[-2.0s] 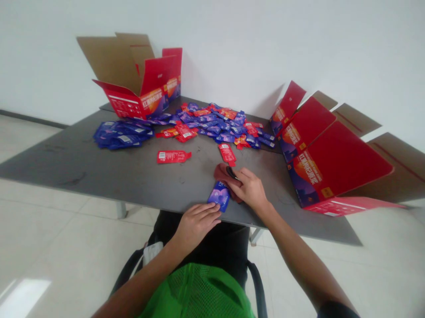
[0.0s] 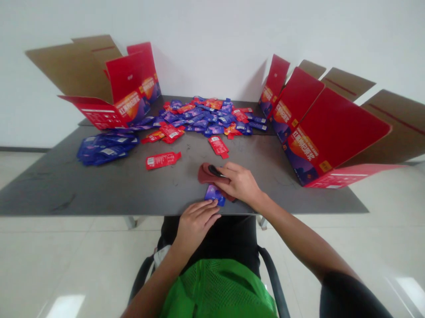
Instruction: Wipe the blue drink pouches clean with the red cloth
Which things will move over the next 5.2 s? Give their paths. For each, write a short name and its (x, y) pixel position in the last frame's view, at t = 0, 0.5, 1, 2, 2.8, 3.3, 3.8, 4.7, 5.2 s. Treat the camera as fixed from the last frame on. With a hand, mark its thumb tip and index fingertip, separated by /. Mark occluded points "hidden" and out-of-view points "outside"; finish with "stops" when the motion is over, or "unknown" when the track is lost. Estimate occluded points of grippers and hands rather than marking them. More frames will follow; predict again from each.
dark red cloth: (211, 175) (217, 167) (217, 164) (214, 176) (252, 149) (251, 150) (245, 153) (239, 158) (237, 166)
blue drink pouch: (215, 193) (216, 189) (216, 189) (215, 193) (224, 185) (180, 144) hidden hidden hidden
left hand: (218, 215)/(220, 210) (218, 215)/(221, 209) (219, 215)/(221, 209) (219, 215)/(220, 211) (231, 190)/(220, 173) (182, 145)/(182, 145) (148, 119)/(151, 119) (153, 124)/(148, 119) (198, 135)/(195, 136)
right hand: (214, 181)/(212, 170) (218, 170)/(216, 160) (220, 167)/(218, 158) (217, 181)/(214, 171) (252, 147)/(254, 145) (250, 148)/(252, 148) (244, 151)/(245, 150) (239, 155)/(237, 152) (236, 161)/(232, 159)

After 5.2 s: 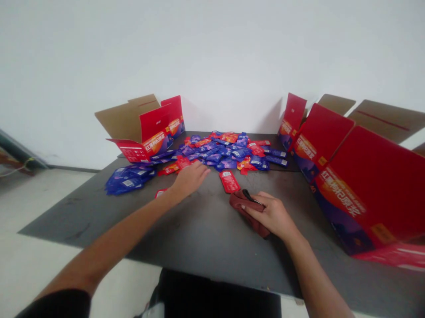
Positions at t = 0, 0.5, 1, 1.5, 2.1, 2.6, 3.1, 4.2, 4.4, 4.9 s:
dark red cloth: (247, 212) (246, 213) (246, 215) (248, 214) (252, 207) (252, 207) (249, 207) (195, 254) (212, 218) (214, 216)
blue drink pouch: hidden hidden hidden (226, 167) (214, 236) (212, 239) (210, 238) (212, 229) (207, 241) (207, 242)
left hand: (207, 171)/(205, 171) (219, 166)/(222, 162) (237, 168)/(236, 161) (224, 157)/(222, 158) (212, 220)/(209, 205) (203, 283)/(211, 263) (197, 283)/(206, 272) (195, 280)/(204, 276) stops
right hand: (245, 206)/(242, 202) (241, 209)/(241, 207) (241, 211)/(241, 210) (244, 209)/(248, 211) (248, 203)/(253, 208) (247, 204)/(255, 210) (246, 204)/(256, 210) (199, 258)/(199, 242) (212, 228)/(212, 214) (214, 224)/(214, 210)

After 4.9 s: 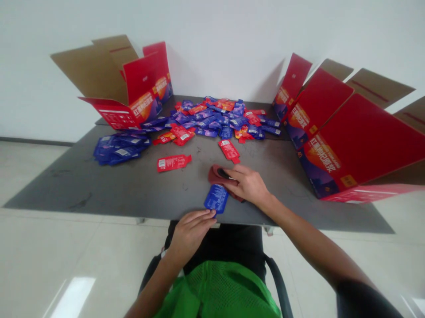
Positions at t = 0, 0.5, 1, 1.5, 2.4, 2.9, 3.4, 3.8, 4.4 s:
dark red cloth: (221, 178) (218, 176) (205, 196) (205, 204) (208, 192) (215, 180) (232, 164) (250, 160) (247, 165)
blue drink pouch: (216, 198) (216, 198) (218, 188) (220, 187) (215, 205) (215, 200) (219, 195) (221, 194) (218, 185)
left hand: (210, 224)/(217, 221) (211, 224)/(218, 221) (211, 224)/(217, 221) (211, 224)/(216, 222) (211, 224)/(217, 222) (211, 224)/(217, 222) (213, 225)/(218, 220) (229, 214)/(220, 192) (211, 189)/(211, 180)
right hand: (222, 184)/(220, 173) (219, 184)/(218, 173) (213, 202)/(210, 191) (212, 207)/(207, 195) (215, 198)/(212, 186) (218, 187)/(216, 175) (234, 166)/(233, 157) (252, 159)/(250, 154) (246, 162)/(245, 161)

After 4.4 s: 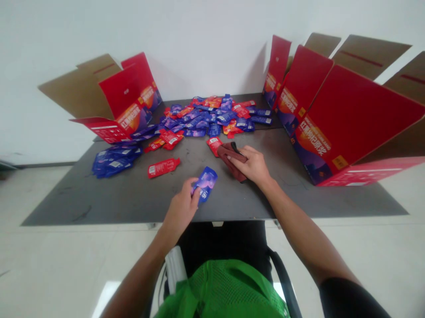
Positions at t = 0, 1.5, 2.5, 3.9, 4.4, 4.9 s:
dark red cloth: (232, 161) (201, 178) (198, 181) (229, 144) (229, 147) (229, 150)
blue drink pouch: (205, 185) (205, 195) (204, 197) (210, 186) (182, 166) (137, 115)
left hand: (198, 189)/(198, 180) (207, 222)/(212, 215) (207, 220)/(211, 215) (221, 199)/(206, 181) (171, 177)/(173, 172) (130, 122)/(135, 112)
right hand: (230, 158)/(231, 157) (203, 183)/(201, 173) (202, 187)/(199, 177) (230, 144)/(231, 139) (229, 146)/(230, 139) (228, 148)/(228, 142)

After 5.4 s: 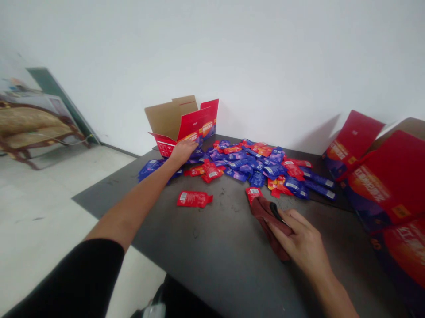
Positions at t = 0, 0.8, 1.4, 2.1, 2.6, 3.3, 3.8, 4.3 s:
dark red cloth: (269, 223) (257, 229) (257, 250) (259, 250) (268, 247) (272, 234) (267, 237) (228, 256)
blue drink pouch: hidden hidden hidden hidden (245, 210) (231, 273) (235, 273) (228, 287)
right hand: (272, 222)/(269, 213) (259, 227)/(254, 215) (253, 245)/(249, 234) (254, 243)/(255, 240) (262, 242)/(266, 242) (268, 229)/(271, 228) (263, 233)/(263, 225) (233, 266)/(234, 249)

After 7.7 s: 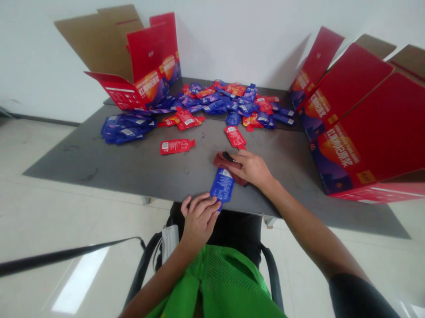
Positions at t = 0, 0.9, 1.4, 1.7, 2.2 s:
dark red cloth: (226, 164) (222, 174) (221, 175) (213, 190) (213, 188)
right hand: (227, 168)/(226, 158) (224, 179)/(222, 168) (225, 179)/(222, 168) (219, 194)/(216, 182) (220, 195)/(217, 183)

